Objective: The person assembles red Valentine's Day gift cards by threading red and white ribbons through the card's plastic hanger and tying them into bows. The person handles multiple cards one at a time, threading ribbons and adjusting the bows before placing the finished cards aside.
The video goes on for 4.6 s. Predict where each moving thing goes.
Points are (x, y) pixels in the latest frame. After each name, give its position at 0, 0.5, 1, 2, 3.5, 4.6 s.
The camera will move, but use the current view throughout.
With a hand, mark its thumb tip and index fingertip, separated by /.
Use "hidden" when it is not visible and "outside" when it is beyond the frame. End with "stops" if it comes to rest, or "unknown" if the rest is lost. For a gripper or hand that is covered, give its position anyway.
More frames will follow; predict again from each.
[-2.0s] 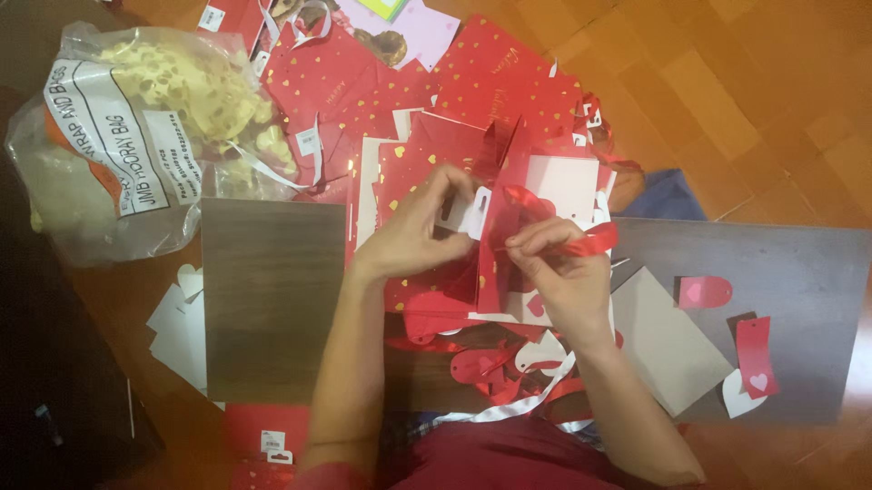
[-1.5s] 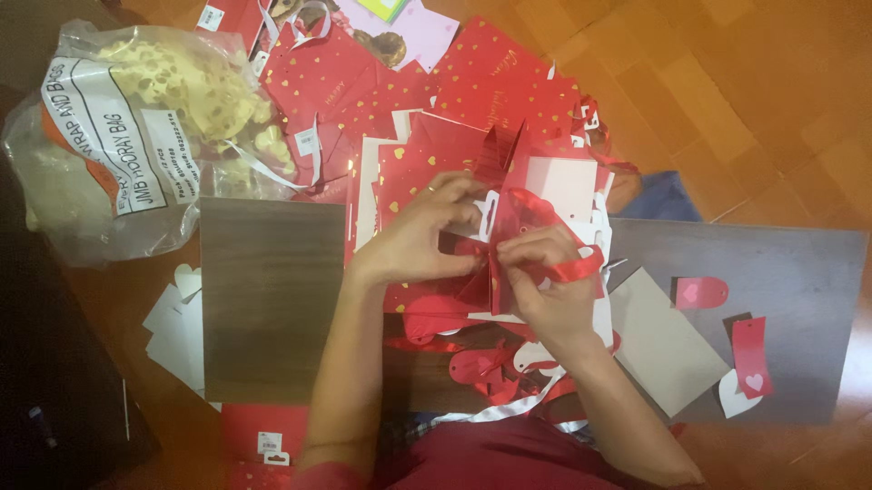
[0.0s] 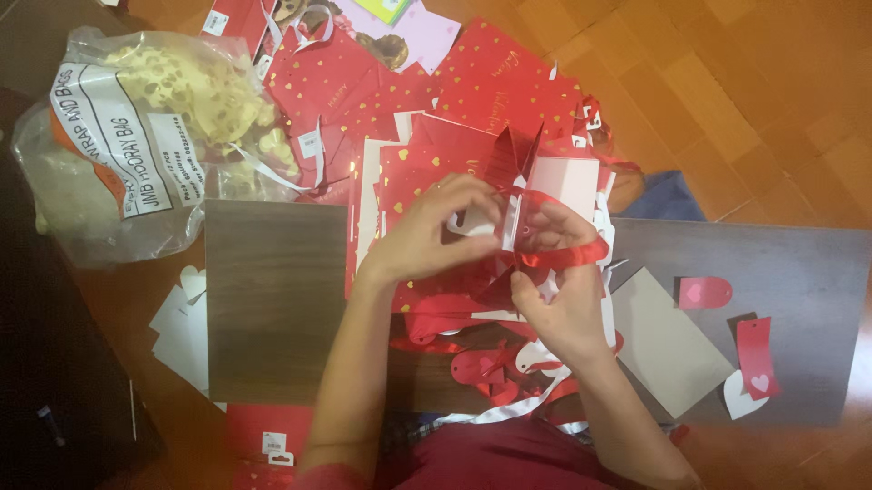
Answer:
red satin ribbon handle: (579, 253) (577, 259) (575, 261) (564, 249) (535, 202) hidden
left hand: (496, 249)/(494, 225) (487, 197)/(488, 196) (477, 208)/(488, 191) (485, 224)/(486, 220) (478, 231)/(480, 229) (513, 222)/(507, 182)
right hand: (518, 278)/(546, 208) (509, 285)/(542, 215) (511, 284)/(540, 216) (632, 237)/(616, 244) (481, 271)/(496, 189) (500, 260)/(529, 171)

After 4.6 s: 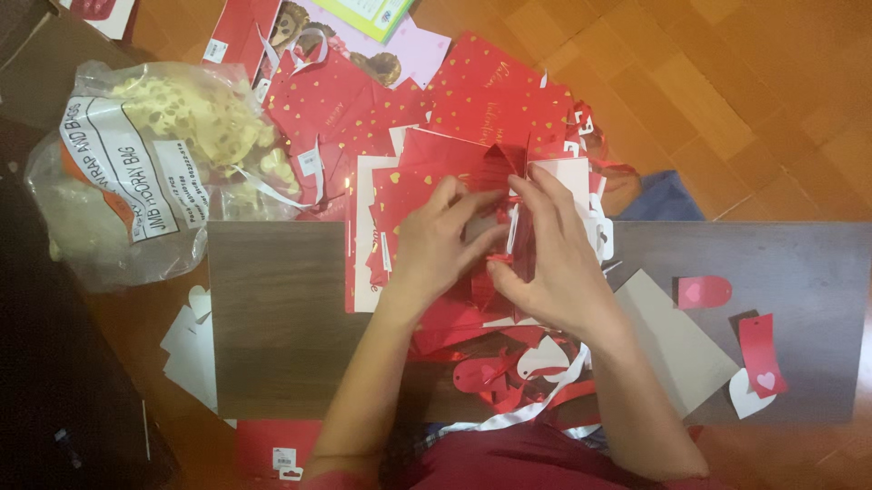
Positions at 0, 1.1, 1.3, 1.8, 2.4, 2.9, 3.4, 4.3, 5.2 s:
red gift bag with gold hearts: (488, 245) (488, 242) (498, 243) (500, 250) (503, 250) (509, 255) (516, 221) (517, 111) (517, 111)
cream and red gift bag with fish tin picture: (570, 184) (570, 184) (570, 184) (570, 184) (570, 184) (570, 184) (570, 184) (570, 184) (520, 241)
red satin ribbon handle: hidden hidden (535, 277) (560, 236) (564, 226) (573, 226) (603, 182) hidden hidden
left hand: (506, 229)/(498, 191) (472, 199)/(470, 163) (495, 205)/(498, 179) (517, 225)/(514, 190) (515, 224)/(511, 192) (477, 209)/(478, 188) (440, 223)/(444, 219) (510, 265)/(516, 207) (575, 283)/(573, 225)
right hand: (495, 266)/(517, 179) (536, 272)/(553, 182) (571, 291)/(581, 184) (582, 247)/(567, 177) (622, 184)/(594, 162) (569, 245)/(592, 182) (613, 211)/(618, 201) (634, 155)/(632, 137) (648, 277)/(645, 266)

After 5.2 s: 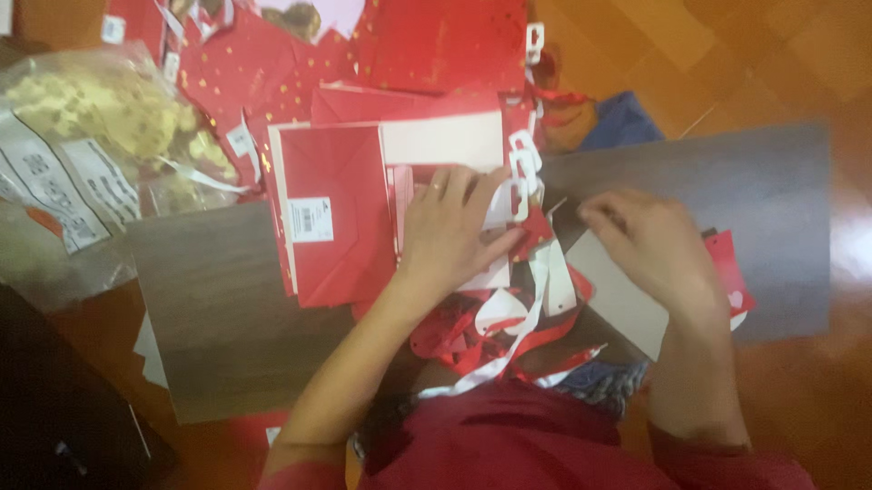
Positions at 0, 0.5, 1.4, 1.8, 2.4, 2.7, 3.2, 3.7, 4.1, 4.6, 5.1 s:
cream and red gift bag with fish tin picture: (395, 207) (374, 210) (233, 203) stops
red satin ribbon: hidden hidden (432, 185) (435, 184) (404, 180) (418, 181) (475, 161) (499, 148) (514, 160) (544, 132) (478, 164)
white satin ribbon: (515, 343) (498, 302) (458, 205) (438, 191) (407, 199) (402, 202) (418, 192) (388, 216) (408, 180) (386, 235) (386, 235)
red satin ribbon: hidden hidden (430, 246) (379, 221) (351, 202) (362, 204) (412, 232) stops
left hand: (514, 234)/(502, 172) (502, 218)/(493, 173) (431, 188)/(411, 152) (436, 184)/(418, 155) (412, 171)/(408, 163) (427, 187)/(424, 166) (429, 214)/(427, 203) (422, 209)/(414, 215) (465, 263)/(440, 275) (435, 190)/(425, 185) (438, 186)/(447, 158)
right hand: (589, 216)/(587, 205) (494, 368)/(450, 329) (497, 203)/(480, 157) (489, 121)/(493, 93) (467, 136)/(457, 114) (462, 157)/(451, 131) (523, 94)/(509, 83) (575, 87)/(553, 90) (578, 79)/(564, 61) (553, 87)/(577, 38) (510, 172)/(481, 165)

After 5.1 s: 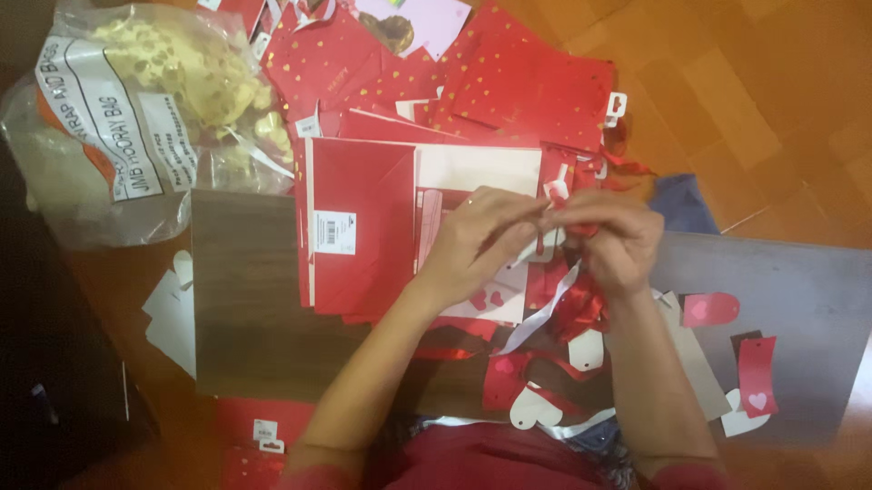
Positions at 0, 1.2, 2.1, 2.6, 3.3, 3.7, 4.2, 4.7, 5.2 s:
red satin ribbon: (565, 218) (547, 284) (500, 201) (583, 243) (541, 250) (534, 236) (510, 248) (506, 252) (467, 287)
left hand: (528, 232)/(540, 206) (472, 188)/(474, 189) (401, 164)/(421, 158) (425, 173)/(428, 170) (475, 197)/(470, 204) (540, 250)/(540, 203) (529, 233)/(534, 207) (524, 233)/(530, 216) (493, 284)/(490, 282)
right hand: (588, 230)/(563, 218) (688, 425)/(581, 400) (604, 218)/(583, 200) (728, 273)/(690, 315) (634, 220)/(633, 212) (547, 246)/(550, 223) (557, 230)/(556, 218) (548, 231)/(546, 218) (547, 246)/(570, 227)

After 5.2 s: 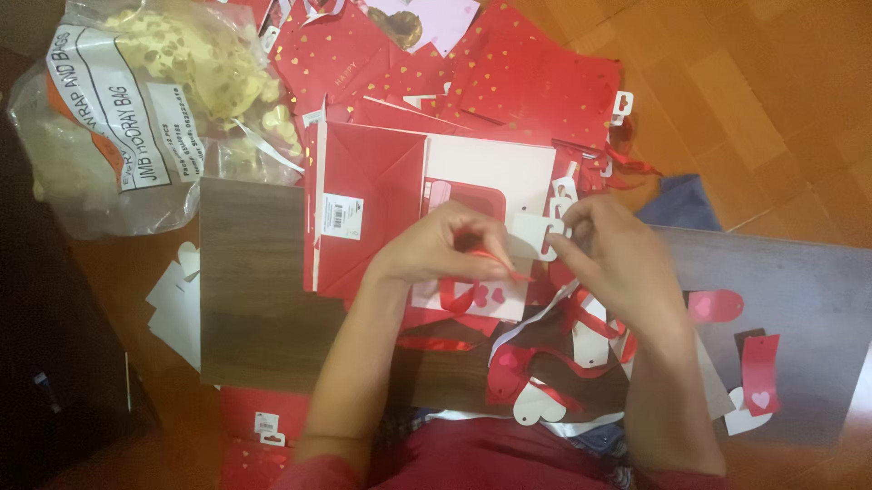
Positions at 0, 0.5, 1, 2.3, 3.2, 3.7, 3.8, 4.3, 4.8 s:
cream and red gift bag with fish tin picture: (433, 222) (456, 209) (451, 207) (452, 206) (455, 208) (458, 209) (461, 210) (472, 213) (479, 220)
red satin ribbon: (470, 279) (502, 237) (514, 236) (514, 234) (521, 245) (518, 238) (499, 269) (516, 263) (524, 256)
left hand: (496, 276)/(493, 275) (530, 235)/(526, 221) (538, 236)/(537, 234) (544, 228)/(538, 220) (544, 247)/(540, 236) (546, 250)/(547, 208) (544, 239)/(546, 212) (512, 188)/(532, 176) (496, 199)/(489, 135)
right hand: (551, 240)/(574, 222) (600, 184)/(588, 179) (588, 187)/(567, 189) (584, 190)/(564, 191) (567, 246)/(551, 220) (562, 240)/(555, 204) (564, 243)/(556, 207) (616, 248)/(622, 246) (642, 249)/(632, 252)

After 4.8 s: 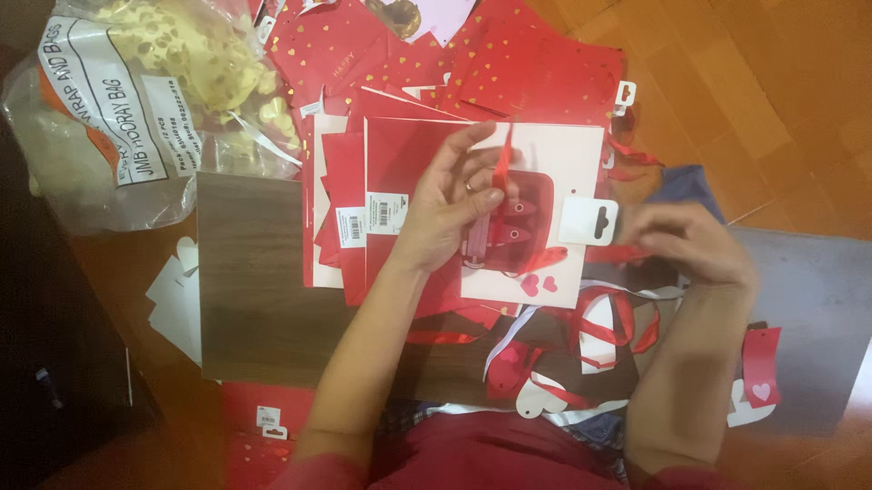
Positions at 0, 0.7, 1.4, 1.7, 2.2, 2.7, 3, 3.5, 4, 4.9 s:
red satin ribbon: (525, 252) (512, 237) (518, 265) (516, 271) (515, 273) (507, 245) (521, 224) (544, 224) (554, 221) (565, 218)
left hand: (497, 194)/(491, 130) (444, 156)/(461, 184) (531, 203)/(510, 215) (534, 208)/(509, 217) (539, 206)/(514, 217) (501, 164)/(539, 182) (500, 165)/(533, 173) (525, 201)/(549, 194) (532, 230)/(561, 199) (537, 239)/(556, 196)
right hand: (644, 246)/(634, 249) (600, 218)/(602, 211) (596, 217)/(588, 197) (591, 221)/(586, 187) (587, 233)/(572, 198) (583, 206)/(577, 196) (623, 174)/(611, 183) (660, 165)/(641, 160) (661, 191)/(653, 191) (615, 315)/(616, 311)

